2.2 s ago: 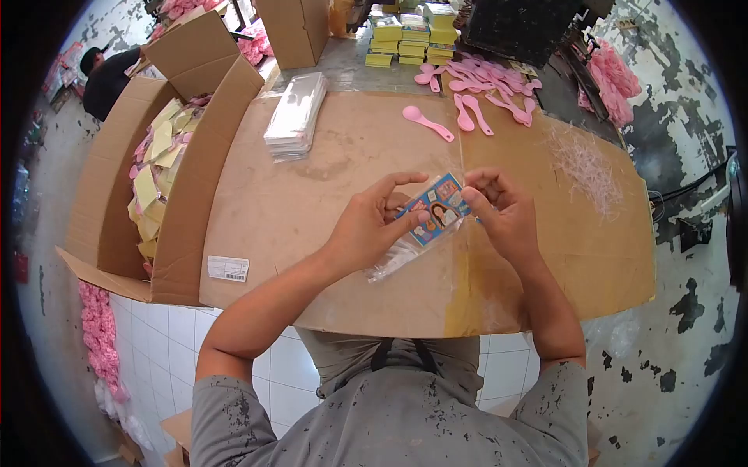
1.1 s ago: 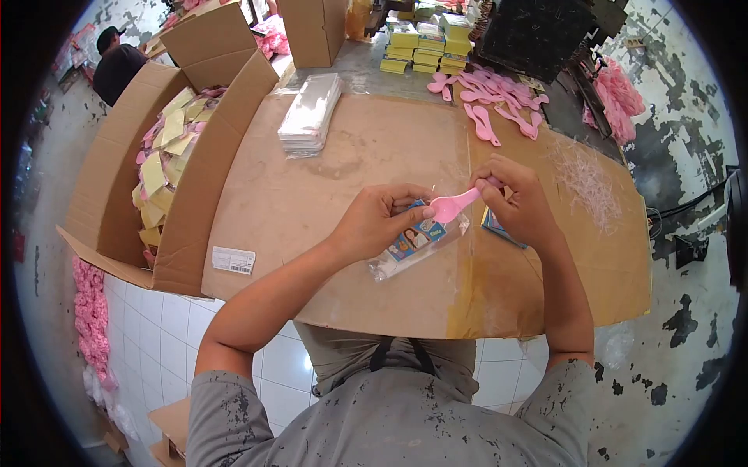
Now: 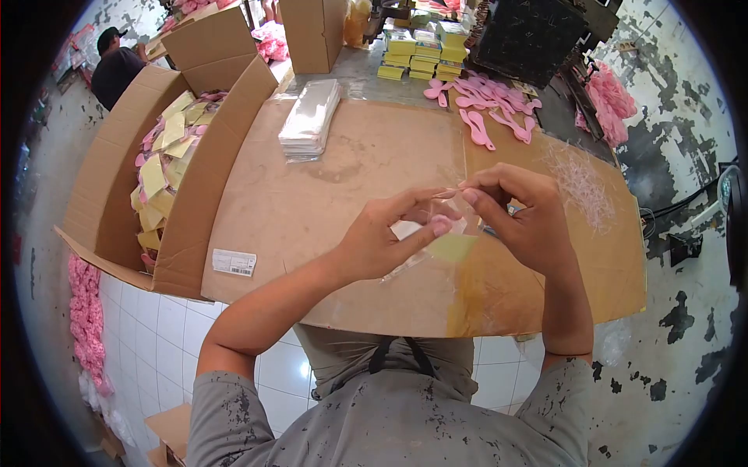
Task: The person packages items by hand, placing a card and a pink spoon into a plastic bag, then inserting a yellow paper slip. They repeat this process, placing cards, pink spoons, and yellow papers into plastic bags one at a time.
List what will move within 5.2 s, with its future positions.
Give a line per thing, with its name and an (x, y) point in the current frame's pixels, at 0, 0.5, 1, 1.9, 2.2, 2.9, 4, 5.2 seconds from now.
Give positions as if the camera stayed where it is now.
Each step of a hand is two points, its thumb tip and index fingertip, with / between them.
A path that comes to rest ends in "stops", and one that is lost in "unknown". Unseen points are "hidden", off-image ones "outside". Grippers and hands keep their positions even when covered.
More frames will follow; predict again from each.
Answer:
blue picture card with yellow back: (450, 245) (423, 266) (428, 260) (441, 235) (444, 237) (447, 244) (442, 225) hidden
clear plastic bag: (446, 228) (427, 248) (433, 244) (441, 229) (444, 232) (448, 239) (444, 222) hidden
pink plastic spoon: (443, 224) hidden hidden hidden hidden hidden (436, 189) hidden
left hand: (436, 230)/(450, 192) (428, 231)/(439, 189) (429, 228)/(441, 195) (429, 203)/(435, 185) (426, 210)/(435, 198) (423, 210)/(436, 210) (430, 206)/(435, 184) (427, 229)/(425, 205)
right hand: (472, 197)/(470, 188) (451, 201)/(453, 187) (522, 172)/(520, 174) (459, 216)/(451, 200) (465, 210)/(458, 201) (473, 213)/(462, 213) (461, 226)/(452, 205) (613, 203)/(624, 177)

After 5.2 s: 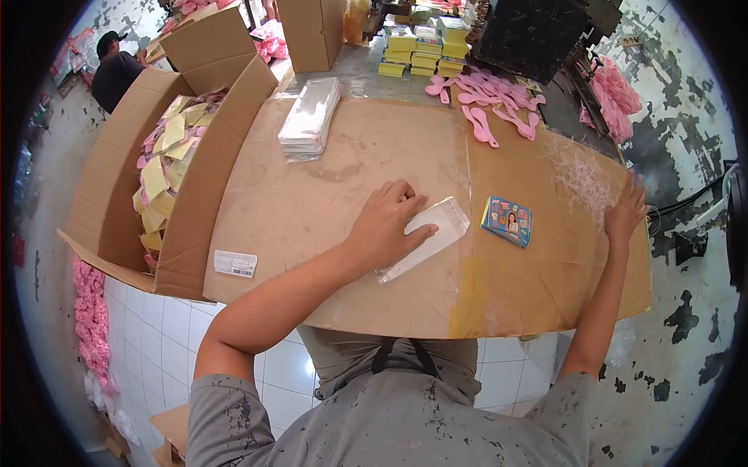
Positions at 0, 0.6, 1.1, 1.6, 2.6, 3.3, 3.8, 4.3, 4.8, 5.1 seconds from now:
blue picture card with yellow back: (508, 219) (515, 215) (496, 196) (472, 207) (468, 203) (479, 196) (457, 221) (427, 243) (415, 245) (415, 243)
clear plastic bag: (425, 238) (420, 241) (419, 240) (415, 244) (406, 224) (413, 231) (424, 237) (429, 236) (418, 242) (419, 241)
bunch of pink plastic spoons: (490, 93) (490, 93) (490, 93) (490, 93) (490, 93) (490, 93) (490, 93) (490, 93) (475, 93) (474, 101)
left hand: (428, 229)/(426, 204) (420, 211)/(419, 201) (419, 218)/(416, 210) (421, 212)/(419, 205) (422, 219)/(417, 217) (421, 208)/(415, 190) (432, 230)/(435, 206) (435, 227)/(438, 200) (428, 231)/(434, 216) (430, 231)/(434, 217)
right hand: (619, 201)/(630, 175) (530, 209)/(532, 198) (509, 194)/(510, 184) (484, 201)/(482, 189) (481, 201)/(479, 188) (488, 197)/(489, 179) (469, 210)/(469, 195) (488, 198)/(471, 187) (475, 83)/(485, 71) (469, 98)/(477, 80)

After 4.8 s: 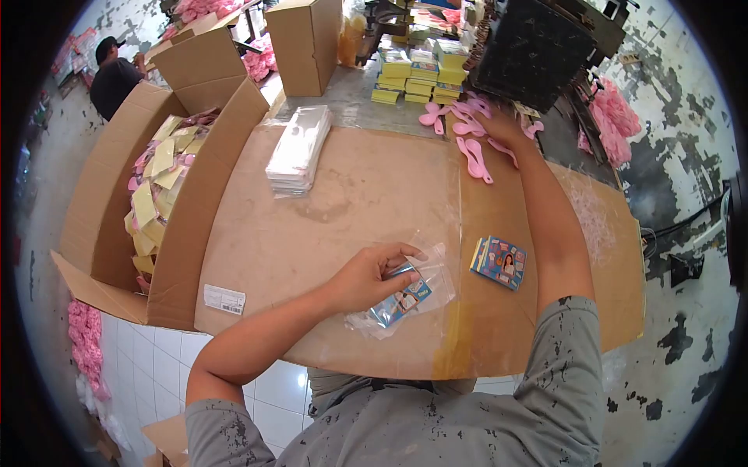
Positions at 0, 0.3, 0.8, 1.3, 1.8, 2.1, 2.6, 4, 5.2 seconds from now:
blue picture card with yellow back: (400, 297) (399, 297) (400, 299) (402, 292) (403, 296) (404, 295) (410, 301) (429, 328) (423, 318)
clear plastic bag: (404, 290) (405, 289) (407, 292) (409, 285) (410, 289) (412, 284) (410, 298) (429, 320) (427, 307)
bunch of pink plastic spoons: (471, 121) (469, 131) (460, 196) (465, 190) stops
pink plastic spoon: hidden hidden (479, 239) (466, 250) (454, 249) (457, 251) (464, 255) (421, 336) (400, 341)
left hand: (414, 278)/(421, 262) (416, 280)/(421, 263) (415, 280)/(423, 265) (415, 272)/(423, 248) (419, 274)/(428, 248) (419, 275)/(426, 248) (424, 287)/(432, 256) (436, 295)/(450, 251) (427, 276)/(440, 245)
right hand: (471, 111)/(483, 97) (465, 128)/(473, 107) (467, 197)/(466, 172) (471, 254)/(465, 242) (467, 250)/(461, 239) (464, 246)/(456, 239) (478, 232)/(485, 200) (466, 317)/(465, 308) (454, 254)/(456, 240)

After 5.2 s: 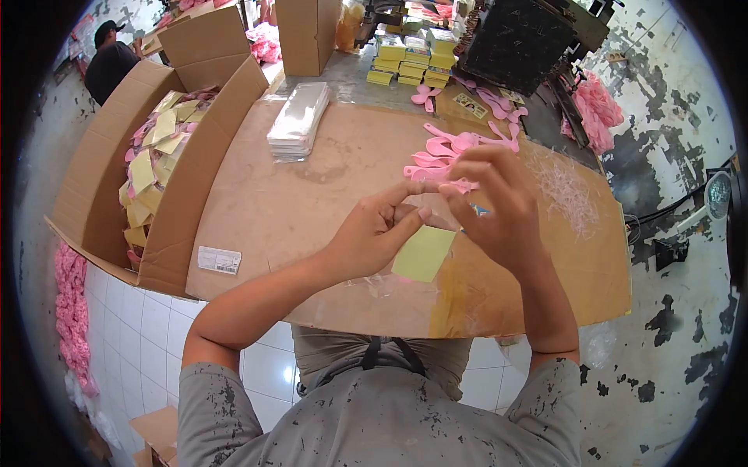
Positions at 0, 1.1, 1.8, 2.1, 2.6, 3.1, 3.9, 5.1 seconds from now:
blue picture card with yellow back: (423, 253) (421, 247) (429, 235) (437, 233) (437, 237) (436, 238) (239, 66) hidden
clear plastic bag: (427, 243) (425, 236) (429, 230) (437, 233) (437, 239) (436, 241) (248, 61) hidden
pink plastic spoon: (402, 278) hidden (417, 264) (432, 264) (430, 266) (429, 271) (273, 40) hidden
clear plastic bag: hidden hidden hidden (419, 256) (419, 256) (419, 256) (419, 256) (431, 229)
left hand: (425, 216)/(436, 190) (424, 213)/(436, 188) (422, 199)/(431, 188) (424, 209)/(431, 200) (419, 205)/(432, 204) (422, 214)/(432, 205) (277, 95)/(297, 82) (429, 228)/(429, 196)
right hand: (451, 188)/(453, 170) (584, 169)/(577, 161) (450, 214)/(445, 198) (457, 212)/(452, 202) (462, 217)/(454, 209) (455, 217)/(449, 199) (508, 209)/(506, 190) (473, 226)/(468, 204)

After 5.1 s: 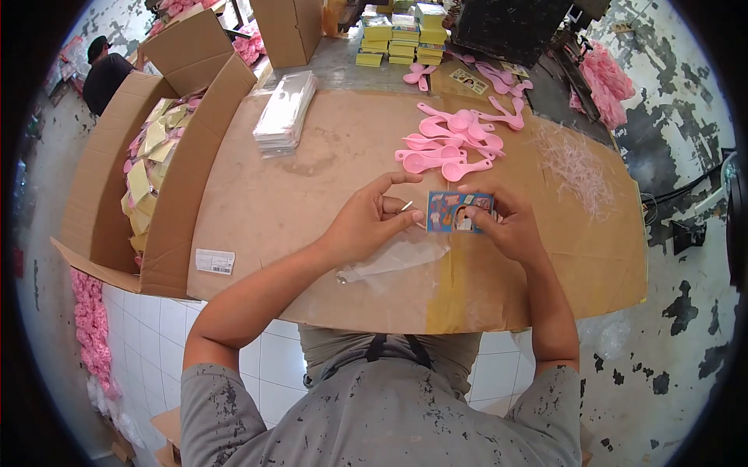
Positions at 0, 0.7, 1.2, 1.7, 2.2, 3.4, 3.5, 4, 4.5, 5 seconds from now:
blue picture card with yellow back: (460, 212) (400, 241) (392, 232) (402, 248) (407, 272) (394, 279) (395, 276) (410, 255) (417, 243) (424, 231)
clear plastic bag: (397, 228) (399, 233) (391, 228) (396, 253) (399, 266) (393, 273) (395, 269) (410, 244) (418, 236) (424, 229)
pink plastic spoon: (464, 168) (459, 171) (458, 189) (436, 228) (428, 257) (387, 293) hidden hidden hidden (423, 263)
left hand: (419, 218)/(419, 183) (416, 224)/(423, 187) (414, 215)/(420, 181) (423, 235)/(435, 213) (419, 237)/(439, 200) (410, 239)/(423, 199) (409, 239)/(423, 199) (410, 215)/(419, 187) (411, 202)/(415, 180) (409, 206)/(418, 199)
right hand: (469, 214)/(462, 189) (468, 184)/(464, 169) (475, 193)/(470, 183) (453, 207)/(431, 184) (449, 228)/(451, 224) (430, 203)/(429, 188) (434, 197)/(432, 183) (592, 181)/(597, 159) (442, 224)/(435, 199) (449, 209)/(442, 198)

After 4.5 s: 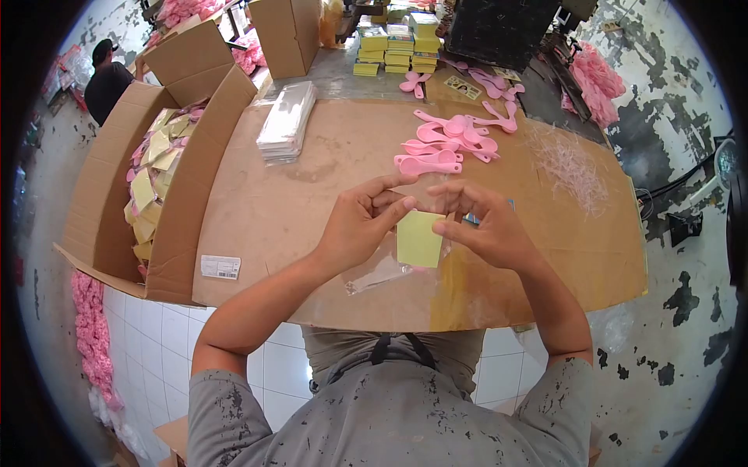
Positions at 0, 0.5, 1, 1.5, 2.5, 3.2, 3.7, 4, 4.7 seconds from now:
blue picture card with yellow back: (420, 238) (426, 230) (428, 232) (429, 232) (166, 127) hidden hidden hidden hidden
clear plastic bag: (421, 231) (425, 227) (429, 232) (429, 234) (166, 127) hidden hidden hidden hidden
blue picture card with yellow back: (472, 218) hidden hidden hidden (490, 212) (465, 215) (436, 251) (447, 246) (442, 228)
clear plastic bag: (378, 274) (378, 274) (378, 274) (378, 274) (378, 274) (403, 256) (394, 249) (392, 244) (388, 249)
left hand: (412, 202)/(415, 182) (410, 206)/(418, 200) (402, 216)/(417, 202) (410, 211)/(423, 201) (354, 156)/(353, 138) (413, 245)/(413, 226) (407, 222)/(408, 211) (396, 194)/(395, 192) (413, 221)/(416, 187)
right hand: (442, 222)/(434, 198) (448, 208)/(441, 198) (455, 208)/(442, 201) (449, 208)/(439, 196) (501, 202)/(500, 184) (473, 214)/(470, 199) (451, 249)/(446, 242) (448, 242)/(443, 233) (450, 221)/(439, 200)

